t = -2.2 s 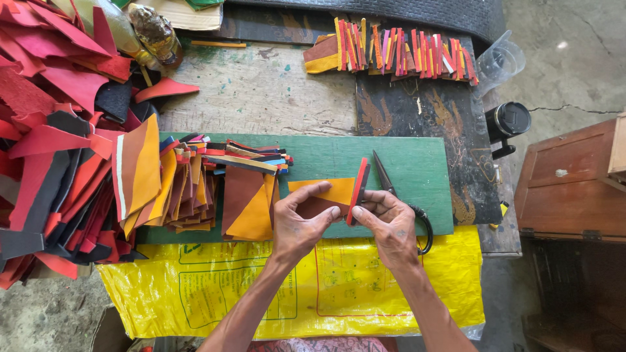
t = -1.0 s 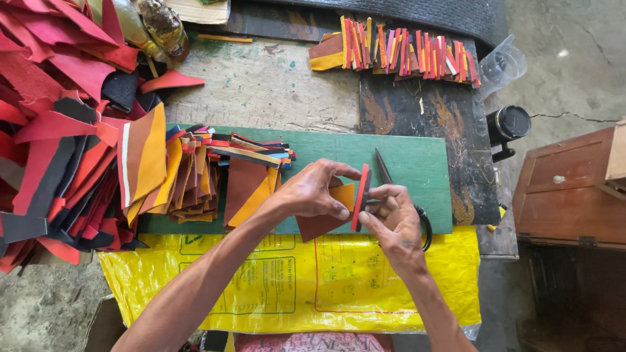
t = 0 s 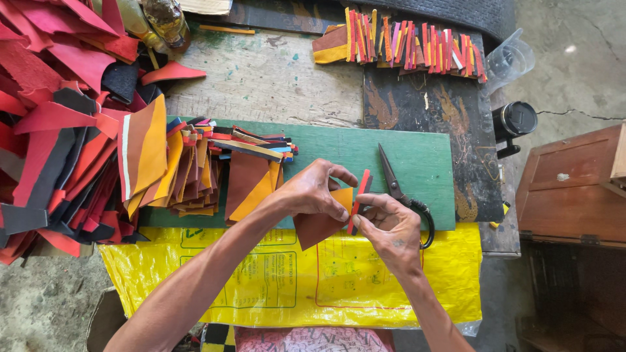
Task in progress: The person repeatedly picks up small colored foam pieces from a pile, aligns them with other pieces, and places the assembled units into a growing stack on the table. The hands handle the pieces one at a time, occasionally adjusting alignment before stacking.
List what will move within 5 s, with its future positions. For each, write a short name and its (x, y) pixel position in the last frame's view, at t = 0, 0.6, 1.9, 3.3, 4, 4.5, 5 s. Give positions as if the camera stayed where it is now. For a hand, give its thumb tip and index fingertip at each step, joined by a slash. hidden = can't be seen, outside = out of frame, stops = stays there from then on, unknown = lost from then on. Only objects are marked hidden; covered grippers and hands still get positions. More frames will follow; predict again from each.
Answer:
brown and yellow foam piece: (323, 221) (325, 223) (326, 236) (326, 238) (334, 239) (345, 238) (322, 235)
red and black foam strip: (360, 201) (360, 203) (361, 220) (357, 225) (362, 218) (356, 197) (318, 195)
left hand: (343, 218)/(354, 186) (346, 220)/(357, 193) (349, 224)/(358, 198) (351, 212)/(348, 197) (347, 220)/(338, 221) (344, 210)/(331, 220) (317, 216)/(303, 227)
right hand: (355, 219)/(358, 200) (354, 220)/(357, 202) (357, 224)/(363, 201) (362, 217)/(363, 205) (363, 216)/(357, 218) (360, 212)/(361, 197) (334, 219)/(344, 182)

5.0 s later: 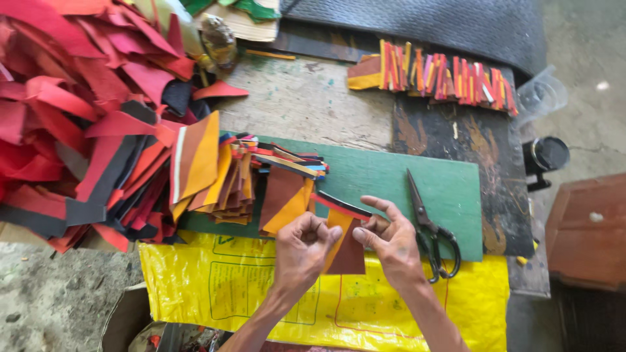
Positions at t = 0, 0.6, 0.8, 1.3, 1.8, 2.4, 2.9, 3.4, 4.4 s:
brown and yellow foam piece: (344, 244) (281, 200) (284, 194) stops
red and black foam strip: (342, 205) (290, 163) (296, 160) stops
brown foam piece with yellow band: hidden hidden hidden hidden hidden (365, 24) (393, 103) (373, 163) (346, 176)
red and yellow foam strip: hidden hidden hidden hidden hidden (388, 29) (407, 112) (404, 172) (402, 185)
left hand: (341, 226)/(327, 236) (245, 226)/(240, 221) (233, 184)/(229, 174) (373, 82)/(392, 56) (372, 83)/(384, 70) (368, 12)/outside (384, 93)/(395, 47) (378, 195)/(380, 177) (355, 188)/(353, 169)
right hand: (356, 230)/(367, 196) (297, 190)/(311, 157) (345, 170)/(359, 145) (416, 89)/(415, 68) (403, 78)/(399, 64) (399, 83)/(391, 71) (404, 114)/(412, 90) (407, 179)/(399, 176) (395, 211)/(392, 197)

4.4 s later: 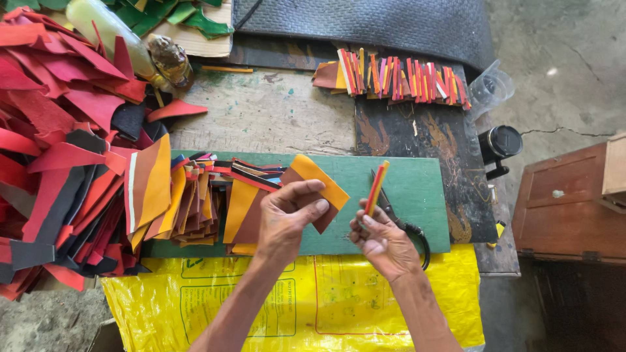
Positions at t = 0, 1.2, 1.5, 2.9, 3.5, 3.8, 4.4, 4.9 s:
brown foam piece with yellow band: (315, 191) (322, 187) (322, 187) (325, 193) (326, 194) (325, 194) (324, 196) (328, 199)
red and yellow foam strip: (375, 193) (357, 196) (356, 197) (356, 201) (356, 203) (356, 203) (361, 200) (363, 210)
left hand: (324, 202)/(321, 182) (344, 213)/(323, 171) (345, 214)/(323, 172) (342, 215)/(325, 179) (342, 216)/(326, 180) (343, 216)/(325, 180) (346, 218)/(327, 182) (347, 220)/(330, 187)
right hand: (370, 219)/(366, 205) (354, 223)/(351, 209) (352, 223)/(350, 211) (353, 221)/(355, 203) (356, 222)/(358, 204) (353, 220)/(356, 204) (349, 221)/(356, 203) (359, 224)/(361, 201)

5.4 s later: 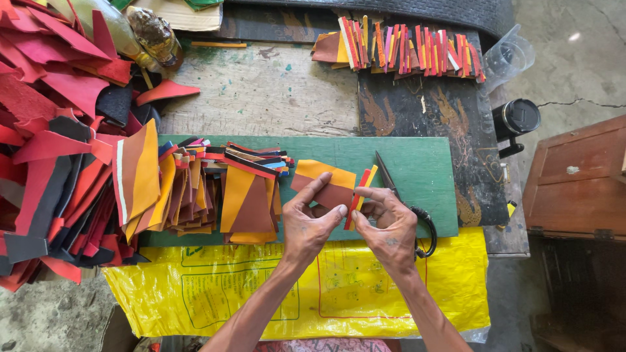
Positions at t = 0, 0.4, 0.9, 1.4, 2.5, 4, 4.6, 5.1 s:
brown foam piece with yellow band: (325, 185) (325, 194) (324, 197) (325, 205) stops
red and yellow foam strip: (360, 198) (358, 207) (357, 211) (354, 219) (351, 225) (349, 228) stops
left hand: (344, 208)/(328, 173) (343, 215)/(334, 182) (344, 211)/(335, 185) (346, 210)/(335, 190) (344, 208)/(333, 193) (345, 209)/(333, 197) (345, 211)/(333, 201) (346, 211)/(338, 205)

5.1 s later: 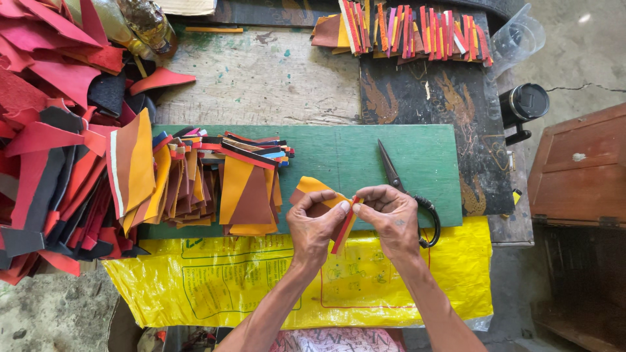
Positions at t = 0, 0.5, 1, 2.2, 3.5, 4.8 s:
red and yellow foam strip: (345, 224) (351, 218) (350, 215) (348, 214) (352, 217) (350, 211)
left hand: (345, 205)/(337, 198) (341, 201)/(339, 190) (338, 199)/(334, 188) (340, 207)/(332, 184) stops
right hand: (355, 206)/(359, 195) (361, 195)/(355, 196) (365, 192)/(355, 195) (350, 213)/(353, 183) (354, 213)/(359, 187) (348, 207)/(345, 207)

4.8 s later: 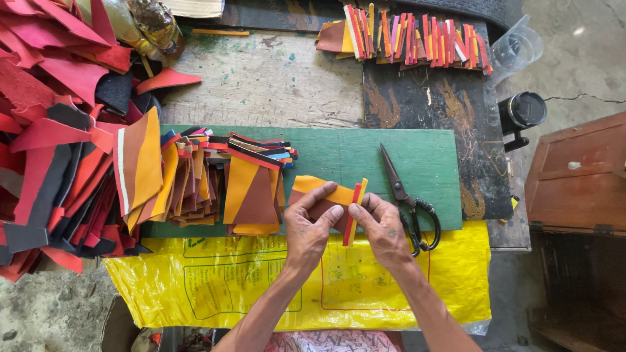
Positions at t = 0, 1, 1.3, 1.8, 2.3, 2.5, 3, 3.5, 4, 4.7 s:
brown foam piece with yellow band: (323, 200) (320, 207) (289, 221) (261, 193) stops
red and yellow foam strip: (354, 212) (351, 192) (290, 182) (269, 165) stops
brown and yellow foam piece with red strip: hidden hidden hidden hidden hidden hidden outside (357, 59) (376, 86) (354, 139)
left hand: (341, 207)/(335, 185) (337, 225)/(328, 204) (315, 297)/(321, 279) (287, 227)/(300, 212) (361, 54)/(374, 37) (352, 52)/(367, 40) outside (370, 40)/(375, 2) (366, 124)/(366, 98) (347, 133)/(343, 112)
right hand: (352, 208)/(349, 207) (357, 206)/(361, 190) (309, 185)/(306, 175) (338, 112)/(339, 101) (392, 54)/(386, 32) (384, 56)/(383, 36) (371, 59)/(369, 52) (374, 56)/(374, 38) (398, 94)/(410, 67) (394, 132)/(385, 133)

